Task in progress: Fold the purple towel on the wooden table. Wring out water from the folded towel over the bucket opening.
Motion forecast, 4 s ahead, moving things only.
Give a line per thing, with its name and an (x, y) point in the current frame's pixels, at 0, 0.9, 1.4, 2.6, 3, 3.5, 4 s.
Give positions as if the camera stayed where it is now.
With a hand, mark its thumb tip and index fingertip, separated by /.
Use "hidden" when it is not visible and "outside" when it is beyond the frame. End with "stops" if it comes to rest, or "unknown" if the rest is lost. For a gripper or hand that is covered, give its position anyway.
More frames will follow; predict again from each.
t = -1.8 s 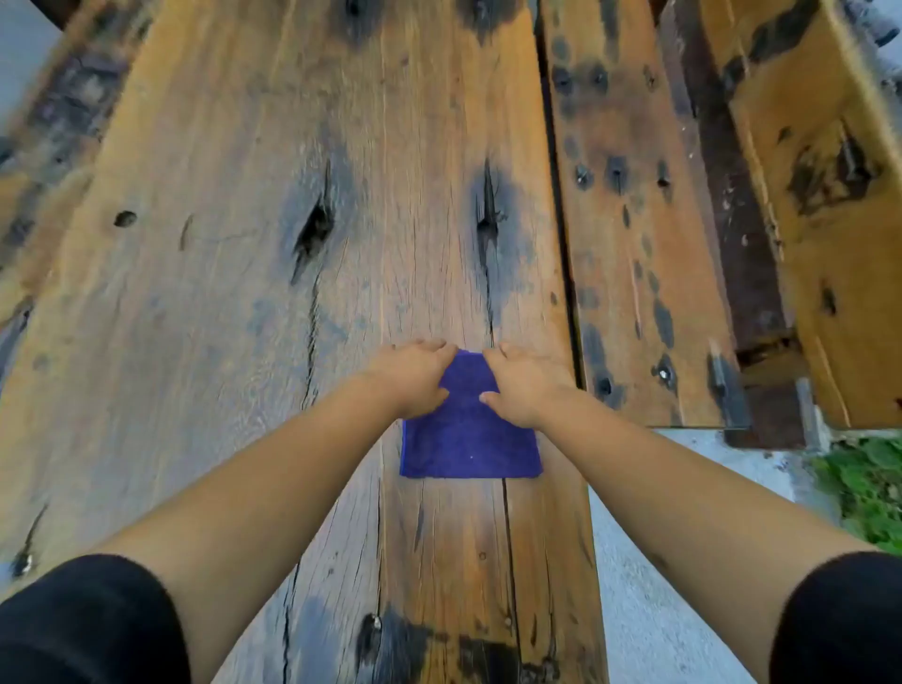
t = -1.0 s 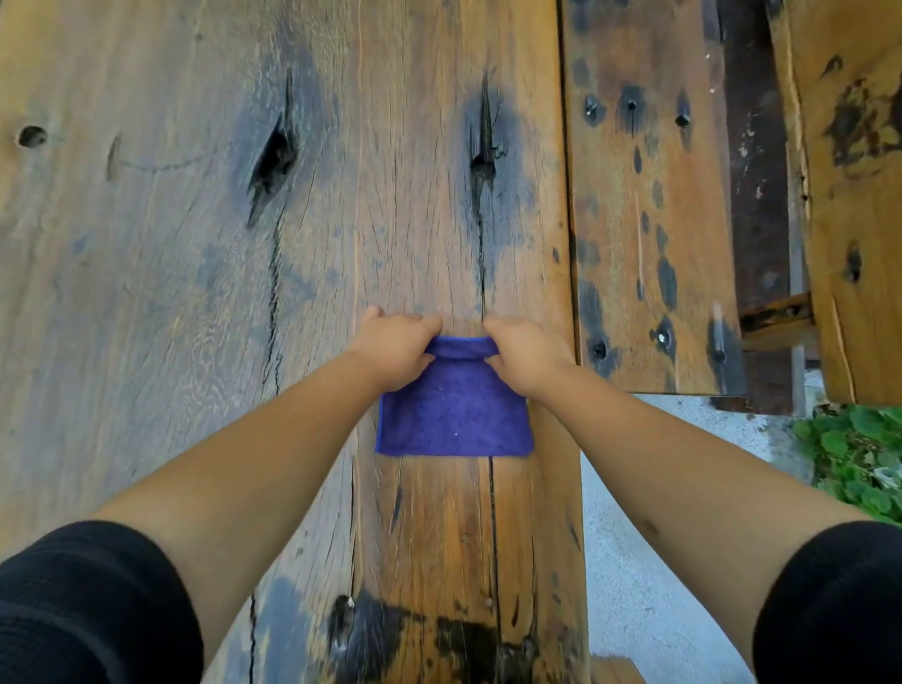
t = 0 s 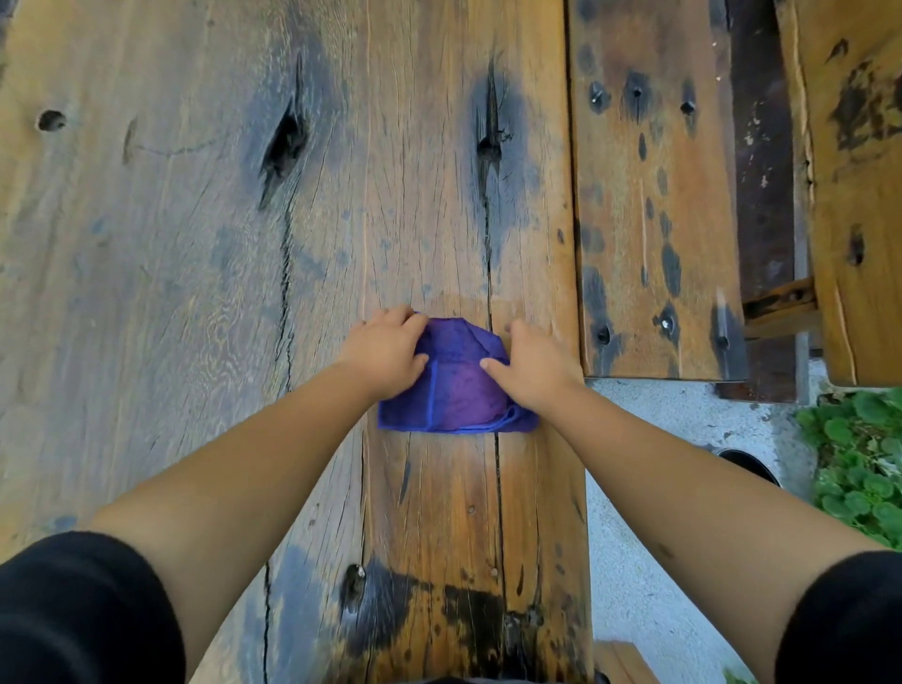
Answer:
purple towel: (457, 378) (460, 402) (459, 406) (873, 647) outside outside outside
left hand: (425, 356)/(421, 327) (421, 424)/(410, 414) (443, 385)/(432, 374) (820, 608)/(841, 588) outside outside outside
right hand: (484, 359)/(505, 339) (498, 398)/(505, 392) (465, 394)/(484, 369) outside outside outside outside

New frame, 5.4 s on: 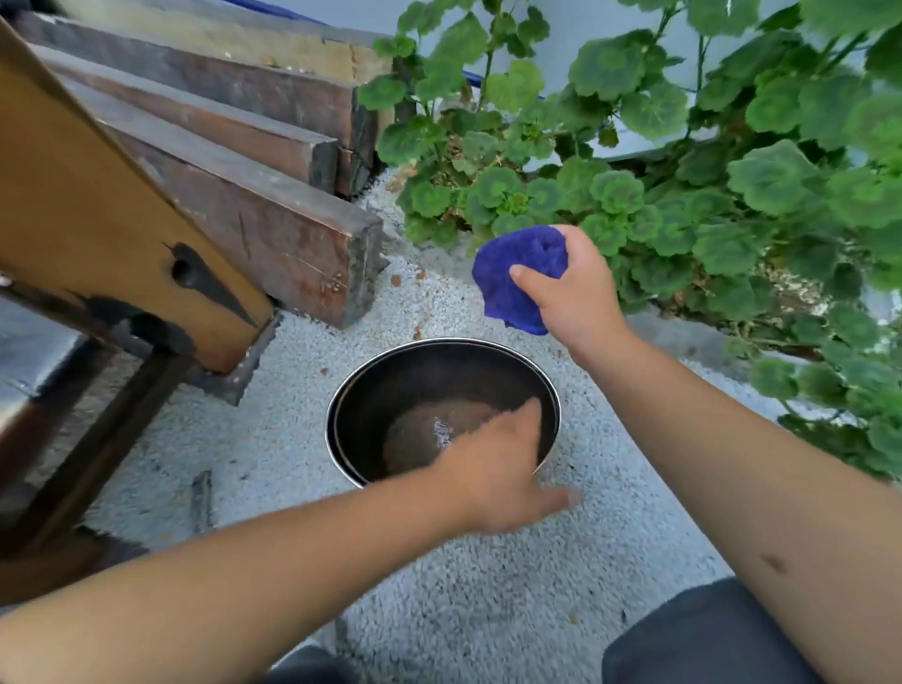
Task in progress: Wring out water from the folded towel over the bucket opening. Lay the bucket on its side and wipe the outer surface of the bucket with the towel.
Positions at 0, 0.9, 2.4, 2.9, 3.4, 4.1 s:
purple towel: (519, 275) (536, 239) (345, 373) (468, 353) (358, 388) (423, 371)
black bucket with metal rim: (441, 416) (434, 379) (428, 438) (426, 432) (430, 429) (419, 431)
left hand: (573, 494)/(534, 404) (337, 339)/(341, 296) (368, 421)/(319, 382) (362, 409)/(319, 374) (342, 408)/(322, 379) (364, 416)/(337, 384)
right hand: (514, 270)/(530, 243) (527, 236)/(553, 191) (374, 375)/(329, 358) (499, 365)/(451, 342) (348, 435)/(326, 398) (379, 402)/(396, 369)

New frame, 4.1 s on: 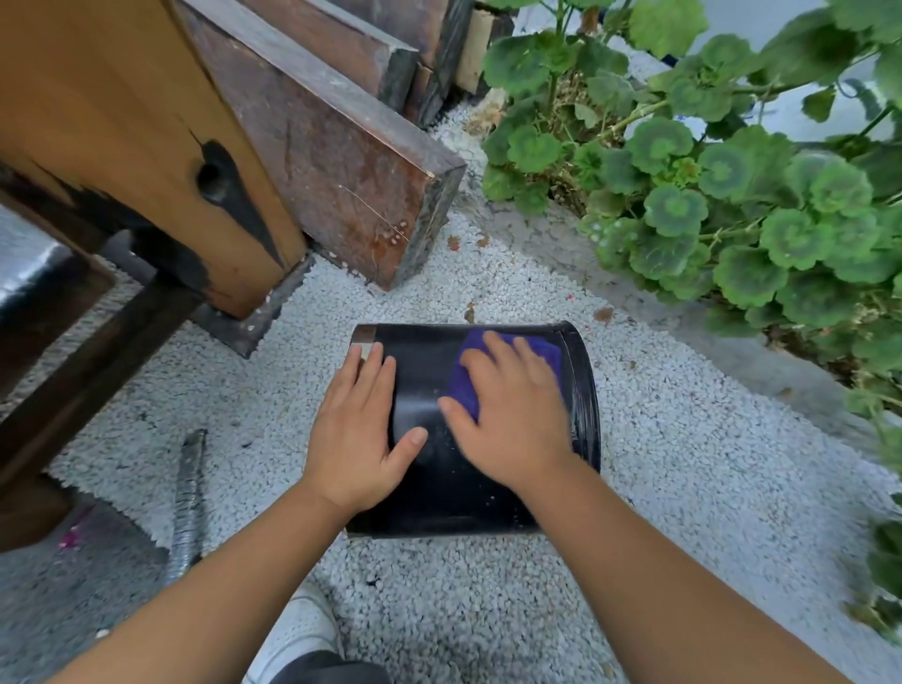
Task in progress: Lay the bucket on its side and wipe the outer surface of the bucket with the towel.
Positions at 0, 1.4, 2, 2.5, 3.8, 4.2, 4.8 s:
purple towel: (505, 369) (456, 345) (547, 366) (497, 369) (594, 336) (596, 353) (572, 344)
black bucket with metal rim: (465, 430) (470, 405) (466, 403) (464, 401) (476, 411) (481, 452) (490, 458)
left hand: (428, 417)/(388, 363) (413, 423)/(380, 355) (390, 404)/(378, 344) (380, 399)/(382, 347) (389, 360)/(386, 333) (409, 367)/(412, 358) (461, 467)/(440, 391)
right hand: (447, 400)/(466, 359) (407, 377)/(413, 336) (506, 397)/(519, 366) (471, 405)/(471, 369) (615, 310)/(594, 309) (620, 336)/(599, 338) (593, 319)/(582, 325)

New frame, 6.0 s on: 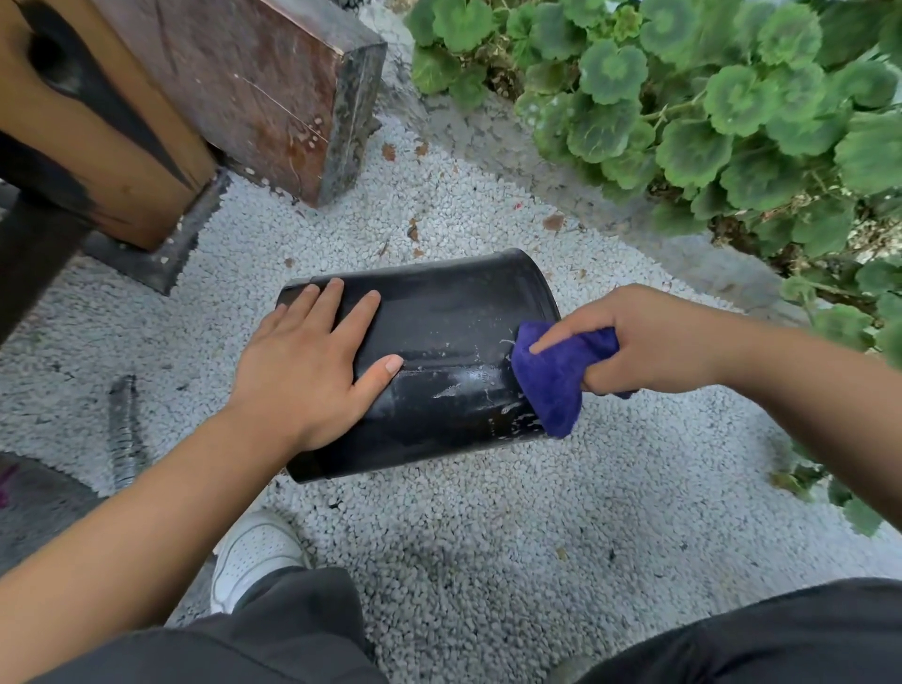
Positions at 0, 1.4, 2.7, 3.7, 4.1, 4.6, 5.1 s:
purple towel: (561, 369) (369, 276) (530, 220) (521, 171) (538, 151) (525, 197) (362, 268)
black bucket with metal rim: (426, 367) (418, 331) (420, 281) (417, 264) (415, 264) (417, 317) (419, 312)
left hand: (397, 351)/(370, 293) (358, 306)/(338, 256) (345, 194)/(345, 185) (331, 248)/(310, 190) (322, 211)/(306, 174) (334, 262)/(323, 218) (313, 245)/(322, 216)
right hand: (587, 379)/(532, 361) (327, 309)/(338, 261) (516, 256)/(522, 223) (499, 199)/(516, 163) (520, 138)/(537, 130) (512, 178)/(522, 175) (347, 339)/(346, 304)

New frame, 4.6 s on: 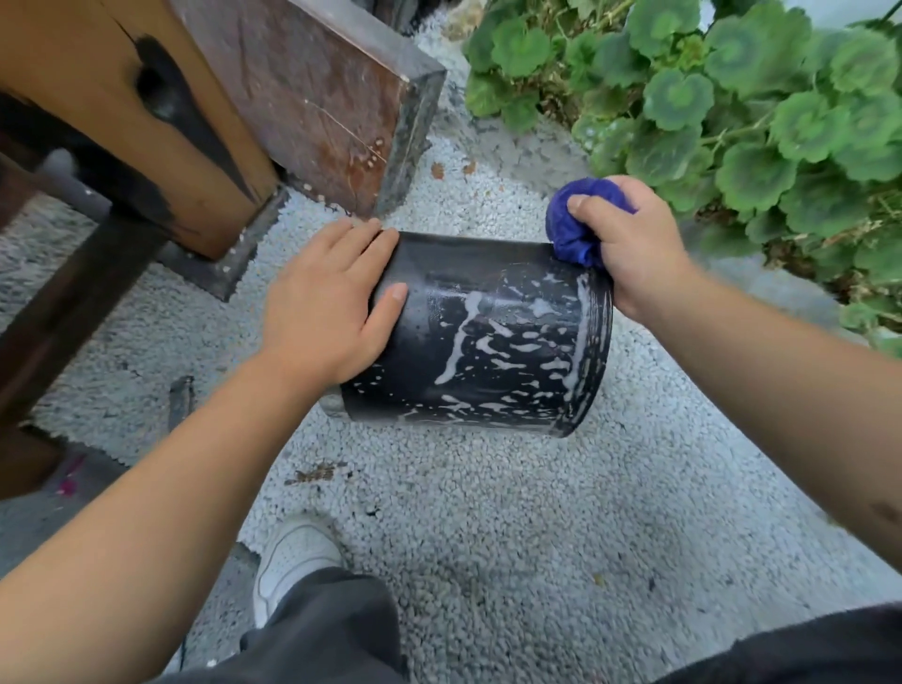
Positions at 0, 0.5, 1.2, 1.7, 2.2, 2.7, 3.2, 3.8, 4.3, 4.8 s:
purple towel: (584, 219) (422, 283) (494, 259) (535, 248) (627, 381) (558, 248) (548, 243) (443, 285) (500, 255) (344, 285)
black bucket with metal rim: (471, 331) (473, 327) (461, 319) (461, 313) (465, 312) (464, 313) (458, 308) (459, 310) (457, 337) (466, 323)
left hand: (397, 277)/(386, 235) (379, 260)/(385, 232) (387, 243)/(386, 217) (385, 231)/(387, 203) (392, 228)/(387, 202) (399, 226)/(395, 202) (401, 204)/(384, 221) (386, 197)/(385, 213) (370, 216)/(372, 209) (354, 322)/(296, 260)
right hand: (572, 200)/(580, 197) (406, 350)/(405, 317) (474, 300)/(484, 268) (526, 292)/(519, 257) (647, 421)/(618, 394) (551, 218)/(560, 181) (546, 259)/(553, 207) (453, 309)/(435, 252) (511, 273)/(509, 222) (331, 308)/(343, 266)

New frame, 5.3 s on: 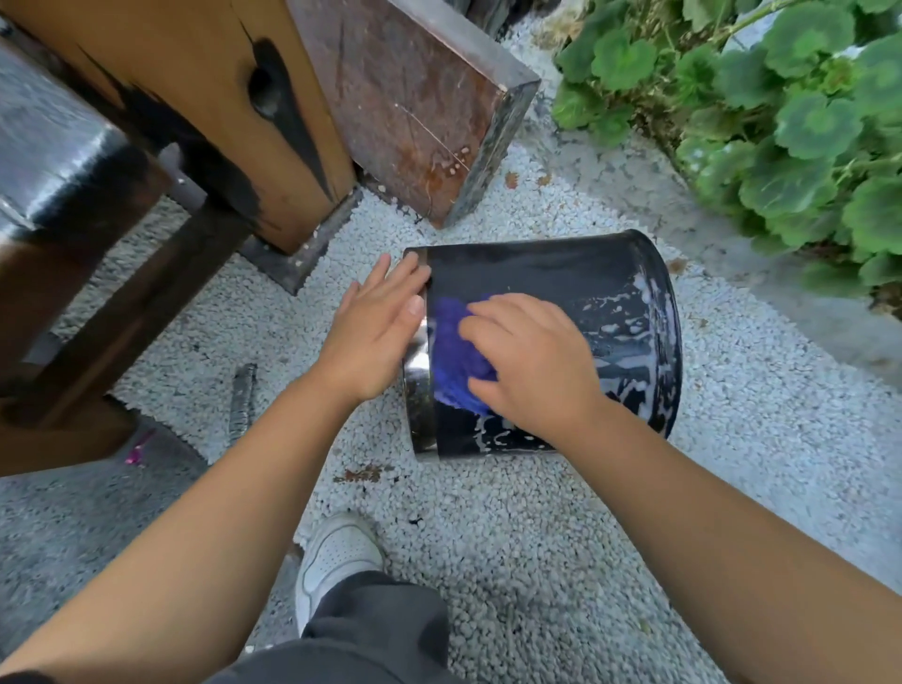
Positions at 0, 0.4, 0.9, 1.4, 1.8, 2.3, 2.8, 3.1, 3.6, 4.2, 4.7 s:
purple towel: (462, 355) (606, 303) (526, 295) (640, 335) (484, 389) (489, 353) (500, 500) (548, 333) (557, 305) (601, 243) (559, 275)
black bucket with metal rim: (543, 346) (530, 347) (536, 347) (534, 354) (539, 345) (541, 346) (539, 345) (536, 344) (534, 344) (552, 371) (552, 371)
left hand: (425, 295)/(422, 258) (483, 318)/(454, 262) (468, 307)/(459, 268) (478, 312)/(465, 264) (467, 300)/(465, 258) (456, 287)/(463, 260) (460, 281)/(464, 256) (454, 272)/(467, 261) (460, 272)/(469, 260) (592, 270)/(573, 200) (514, 208)/(552, 230)
right hand: (480, 374)/(468, 337) (606, 323)/(629, 263) (518, 319)/(534, 286) (623, 370)/(642, 328) (470, 423)/(478, 384) (462, 393)/(498, 352) (522, 508)/(487, 480) (535, 328)/(557, 299) (544, 305)/(564, 277) (621, 200)/(603, 197) (615, 249)/(600, 229)

